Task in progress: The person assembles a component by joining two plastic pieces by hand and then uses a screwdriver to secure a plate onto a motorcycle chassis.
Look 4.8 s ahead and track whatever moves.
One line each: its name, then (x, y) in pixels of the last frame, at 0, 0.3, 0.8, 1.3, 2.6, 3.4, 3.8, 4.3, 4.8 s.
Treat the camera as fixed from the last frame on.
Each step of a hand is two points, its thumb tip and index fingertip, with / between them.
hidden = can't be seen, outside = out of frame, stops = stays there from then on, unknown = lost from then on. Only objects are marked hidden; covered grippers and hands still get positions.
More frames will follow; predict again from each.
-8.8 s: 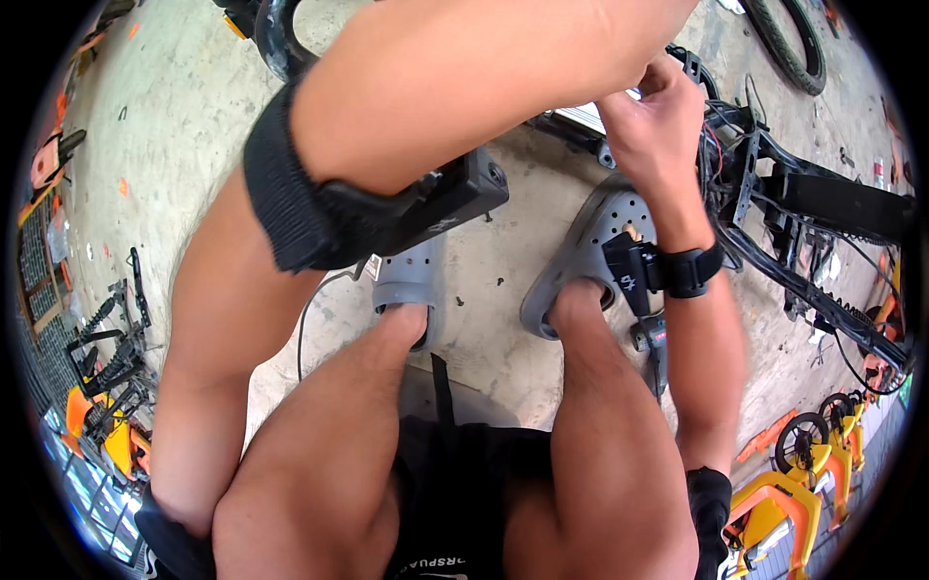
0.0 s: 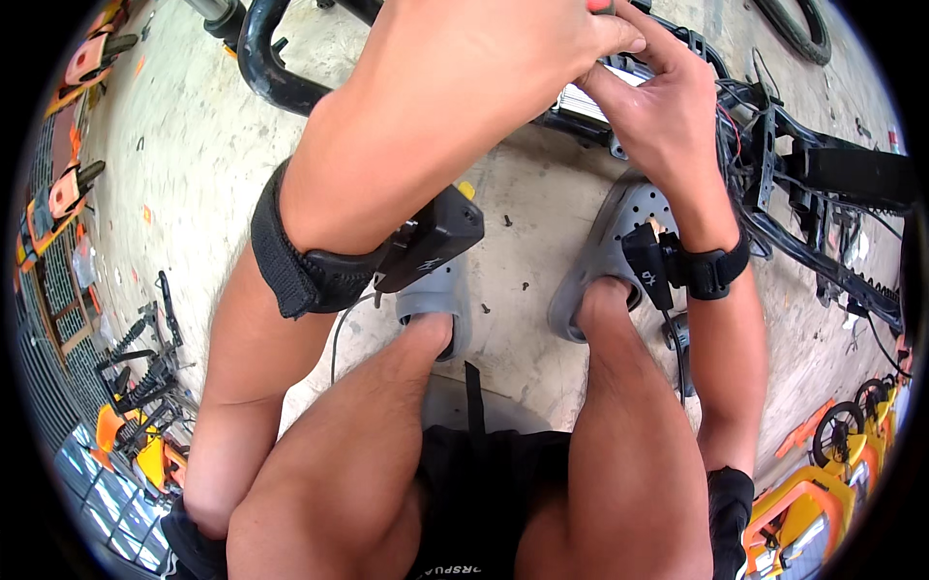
red and black handled screwdriver: (598, 6) (627, 17) hidden hidden hidden hidden hidden hidden hidden
left hand: (630, 18)/(573, 5) (624, 20)/(578, 9) (602, 21)/(559, 28) (601, 5)/(547, 13) (575, 51)/(500, 57) (559, 51)/(489, 54) (557, 44)/(487, 49) (567, 51)/(500, 51) (581, 54)/(512, 52)
right hand: (578, 61)/outside (594, 59)/(603, 1) (577, 67)/(583, 33) (554, 42)/(553, 2) (553, 34)/outside (538, 62)/outside (571, 51)/outside (568, 59)/outside (567, 46)/outside

